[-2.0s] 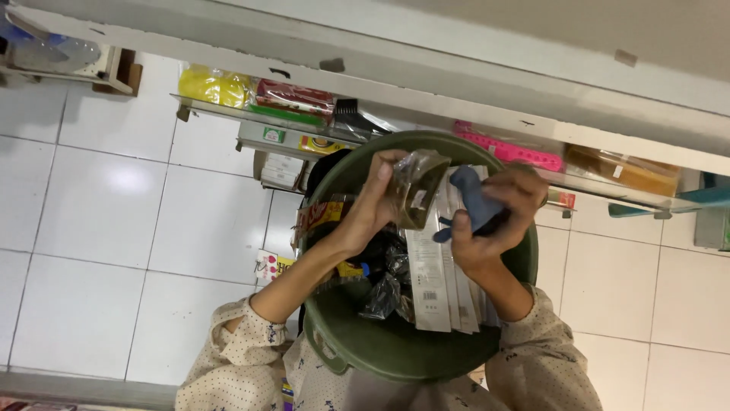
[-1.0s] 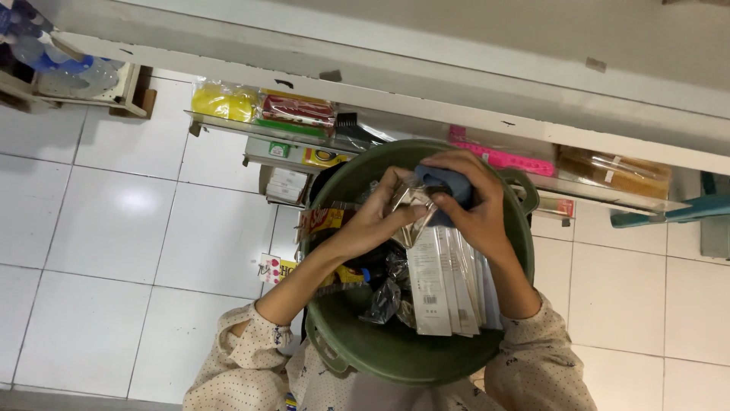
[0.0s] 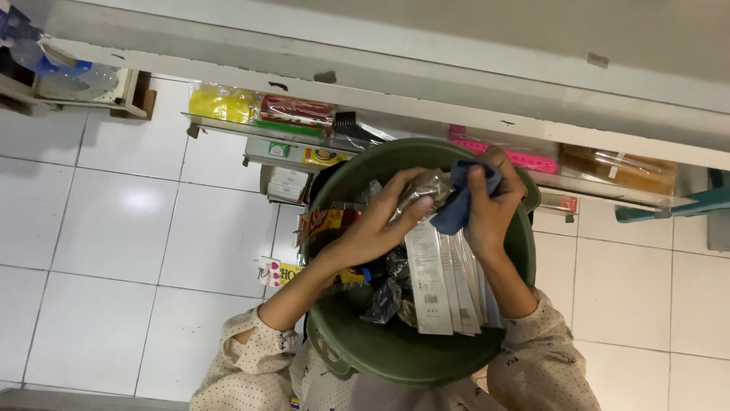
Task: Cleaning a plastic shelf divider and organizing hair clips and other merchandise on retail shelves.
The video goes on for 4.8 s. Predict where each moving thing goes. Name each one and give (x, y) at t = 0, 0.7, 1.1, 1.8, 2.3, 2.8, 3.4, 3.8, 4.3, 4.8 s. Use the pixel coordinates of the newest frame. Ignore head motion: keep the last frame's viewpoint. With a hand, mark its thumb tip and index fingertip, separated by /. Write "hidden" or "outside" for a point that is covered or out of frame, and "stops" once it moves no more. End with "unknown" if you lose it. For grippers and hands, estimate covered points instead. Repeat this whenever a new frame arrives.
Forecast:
olive hair clip in plastic wrap: (422, 194) (367, 161) (388, 163) (420, 200) (419, 192) (409, 180) (410, 179) (410, 180) (436, 182) (410, 202)
blue cleaning cloth: (462, 196) (376, 219) (430, 204) (484, 192) (464, 209) (498, 245) (540, 247) (519, 247) (520, 253) hidden
left hand: (428, 204)/(429, 170) (343, 153)/(370, 142) (372, 146)/(396, 140) (433, 224)/(426, 178) (426, 203)/(419, 171) (411, 188)/(399, 160) (411, 187)/(401, 159) (412, 186)/(400, 158) (434, 206)/(443, 155) (410, 220)/(391, 158)
right hand: (470, 167)/(474, 174) (385, 238)/(375, 219) (419, 219)/(416, 203) (519, 215)/(518, 168) (462, 197)/(470, 197) (523, 257)/(525, 236) (575, 262)/(593, 240) (540, 239)/(556, 227) (534, 223)/(559, 199) (429, 229)/(422, 172)

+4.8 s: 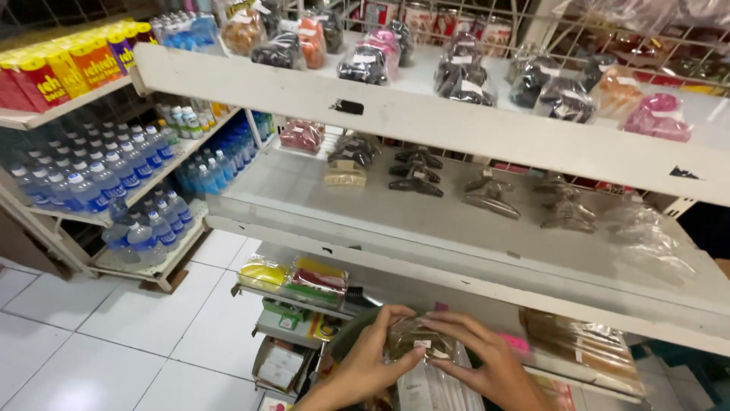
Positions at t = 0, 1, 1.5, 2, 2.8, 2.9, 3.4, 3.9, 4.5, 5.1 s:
olive hair clip in plastic wrap: (422, 341) (326, 177) (305, 179) (312, 168) (311, 172) (306, 172) (294, 186) (293, 186) (278, 184) (278, 184)
maroon hair clip in plastic wrap: (301, 139) (301, 139) (301, 139) (301, 139) (310, 129) (309, 129) (295, 155) (298, 156) (282, 149) (267, 154)
reddish-brown hair clip in plastic wrap: hidden hidden hidden hidden hidden hidden (310, 116) (316, 121) (306, 127) (292, 136)
left hand: (422, 352)/(409, 312) (309, 195)/(309, 155) (286, 188)/(297, 162) (294, 163)/(307, 146) (291, 170)/(304, 163) (290, 175)/(303, 161) (272, 193)/(293, 168) (275, 195)/(294, 172) (289, 153)/(298, 136) (290, 161)/(309, 153)
right hand: (436, 366)/(430, 320) (341, 208)/(339, 159) (321, 199)/(321, 165) (364, 182)/(358, 160) (321, 139)/(322, 115) (317, 137)/(318, 113) (306, 161)/(304, 142) (325, 135)/(326, 114) (321, 145)/(314, 135) (316, 153)/(307, 144)

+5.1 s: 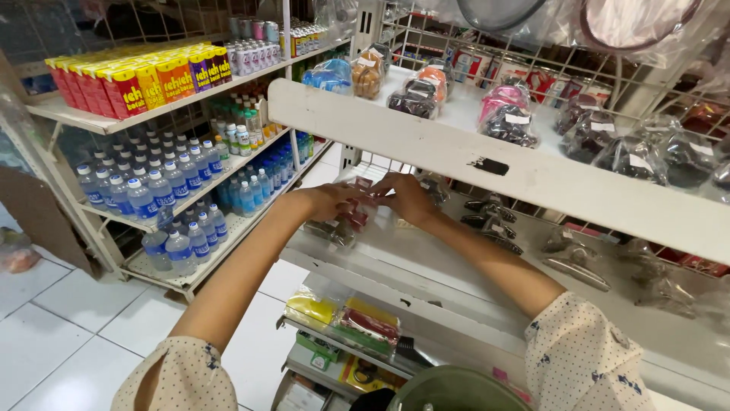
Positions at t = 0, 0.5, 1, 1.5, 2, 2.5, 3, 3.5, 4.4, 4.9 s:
olive hair clip in plastic wrap: (333, 231) (338, 230) (343, 229) (342, 231) (351, 233) (367, 237) stops
cream hair clip in plastic wrap: (418, 222) (418, 222) (421, 221) (420, 232) (395, 256) (395, 254) (392, 261) (396, 275) stops
dark brown hair clip in plastic wrap: (418, 201) (418, 201) (418, 201) (418, 201) (418, 201) (413, 207) (404, 230) (404, 233) (403, 245) (404, 250)
black hair clip in plastic wrap: (423, 189) (423, 189) (423, 189) (423, 189) (423, 189) (423, 189) (423, 189) (420, 196) (426, 217) (426, 217)
left hand: (350, 208)/(369, 203) (329, 238)/(348, 223) (336, 238)/(353, 220) (334, 240)/(350, 217) (386, 255)/(393, 233) (386, 266)/(402, 244) (377, 273)/(394, 252) (395, 236)/(397, 218) (392, 258)/(411, 231) (391, 237)/(392, 218)
right hand: (376, 204)/(368, 193) (419, 218)/(417, 195) (422, 233)/(419, 209) (420, 247)/(420, 218) (406, 248)/(399, 232) (421, 225)/(423, 194) (413, 250)/(411, 220) (426, 209)/(431, 184) (426, 224)/(429, 198) (433, 214)/(439, 191)

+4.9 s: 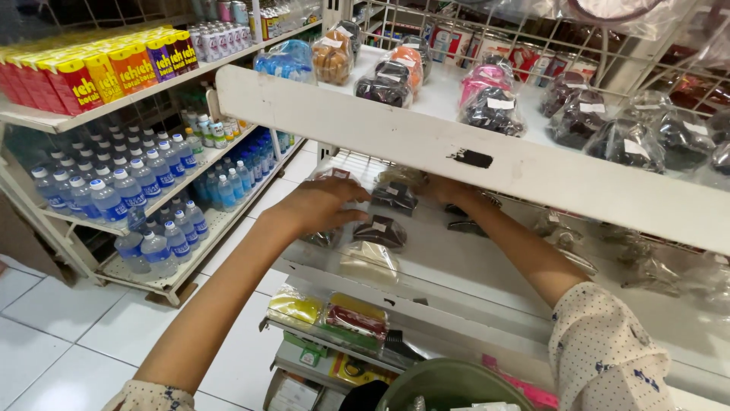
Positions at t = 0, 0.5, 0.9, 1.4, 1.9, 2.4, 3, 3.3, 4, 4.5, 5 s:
black hair clip in plastic wrap: (395, 196) (395, 196) (395, 196) (395, 196) (395, 196) (395, 196) (395, 196) (395, 196) (391, 207) (371, 194) (371, 194)
amber hair clip in plastic wrap: (401, 177) (477, 208) (533, 284) (575, 311) stops
long black claw clip: (468, 226) (468, 226) (468, 226) (468, 226) (444, 249) (442, 281) stops
long black claw clip: (457, 207) (457, 207) (457, 207) (457, 207) (457, 207) (457, 215) (454, 209) (454, 211) (441, 243) (444, 242) (450, 242)
long black claw clip: hidden hidden (463, 198) (463, 198) (463, 198) (463, 198) hidden hidden (462, 202) (448, 206) (448, 210)
left hand: (364, 220)/(366, 200) (366, 241)/(371, 217) (376, 236)/(379, 212) (355, 239)/(369, 219) (367, 241)/(375, 220) (372, 252)/(371, 236) (371, 243)/(369, 240) (370, 246)/(370, 243) (394, 222)/(395, 197) (417, 238)/(427, 215) (428, 249)/(428, 236)
right hand: (414, 192)/(419, 169) (493, 232)/(494, 198) (545, 302)/(541, 260) (516, 258)/(509, 226) (465, 266)/(454, 231) (477, 229)/(474, 215) (461, 229)/(467, 208) (459, 228)/(462, 202) (464, 250)/(452, 233) (460, 244)/(456, 230) (470, 229)/(469, 217)

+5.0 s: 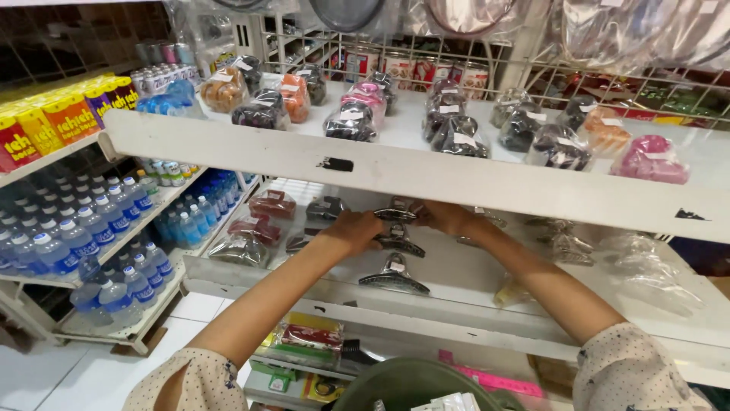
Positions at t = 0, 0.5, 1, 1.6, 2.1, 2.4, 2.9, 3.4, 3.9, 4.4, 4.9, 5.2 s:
amber hair clip in plastic wrap: (511, 292) (511, 292) (511, 292) (615, 293) (649, 272) stops
long black claw clip: (394, 277) (383, 270) (417, 267) stops
long smoky translucent claw clip: (463, 230) (470, 227) (465, 236) (476, 263) (478, 288) (473, 289) (465, 288) (465, 288) (466, 290) (456, 258) (474, 258) (482, 258)
long smoky translucent claw clip: (470, 214) (470, 214) (470, 214) (470, 214) (473, 218) (465, 239) (472, 241) (464, 248) (468, 246) (473, 233) (475, 227) (469, 223)
long smoky translucent claw clip: (567, 250) (567, 250) (567, 250) (567, 250) (565, 247) (564, 245) (562, 243) (540, 249) (543, 282) (475, 291) stops
left hand: (378, 251)/(377, 239) (386, 272)/(387, 242) (432, 254)/(441, 224) (460, 265)/(483, 259) (468, 299)/(485, 281) (460, 303)/(478, 278) (460, 257)/(470, 229) (460, 257)/(474, 235) (473, 287)/(483, 265) (468, 253)/(476, 232) (467, 260)/(474, 245) (470, 257)/(475, 246)
right hand: (419, 226)/(417, 215) (466, 237)/(462, 220) (484, 258)/(477, 240) (573, 284)/(561, 261) (492, 238)/(483, 211) (471, 251)/(458, 222) (571, 259)/(562, 221) (551, 259)/(546, 242) (558, 298)/(557, 265) (496, 298)/(485, 276) (496, 238)/(490, 213) (480, 235)/(469, 211)

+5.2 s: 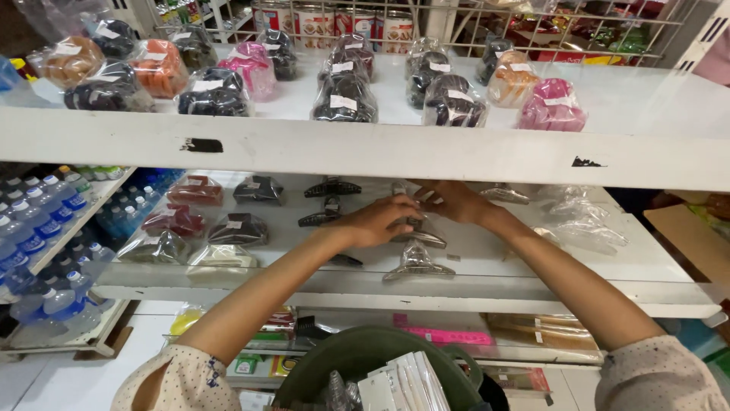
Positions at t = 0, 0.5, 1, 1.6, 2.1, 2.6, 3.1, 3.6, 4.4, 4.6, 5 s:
amber hair clip in plastic wrap: (538, 240) (555, 248) (599, 218) (520, 211) (478, 208) (483, 258) (509, 262) (488, 239) (545, 197) (513, 194) (488, 185)
long smoky translucent claw clip: (417, 234) (444, 237) (444, 237) (444, 237) (444, 237) (444, 237) (444, 237) (444, 237) (444, 237) (444, 237) hidden
long smoky translucent claw clip: (408, 196) (422, 203) stops
long smoky translucent claw clip: (417, 265) (428, 271) (445, 271) stops
long smoky translucent claw clip: (503, 193) (503, 193) (501, 199) (500, 205) (502, 277) (504, 288) (503, 280) (481, 244) (474, 232) (474, 232) (473, 222)
long smoky translucent claw clip: hidden hidden hidden hidden hidden hidden (564, 265) (516, 290) (487, 275) stops
left hand: (414, 231)/(420, 218) (430, 274)/(437, 253) (498, 255)/(503, 197) (426, 181)/(425, 176) (432, 193)/(436, 200) (465, 257)/(478, 230) (479, 287)/(506, 264) (470, 250)/(482, 227) (496, 169)/(499, 157) (478, 184)/(476, 167) (459, 233)/(449, 220)
right hand: (428, 205)/(415, 181) (546, 272)/(528, 238) (523, 249)/(514, 210) (510, 214)/(505, 190) (514, 285)/(486, 258) (520, 235)/(505, 216) (566, 270)/(546, 244) (544, 297)/(505, 274) (497, 203)/(505, 186) (496, 202)/(501, 185) (488, 203)/(486, 188)

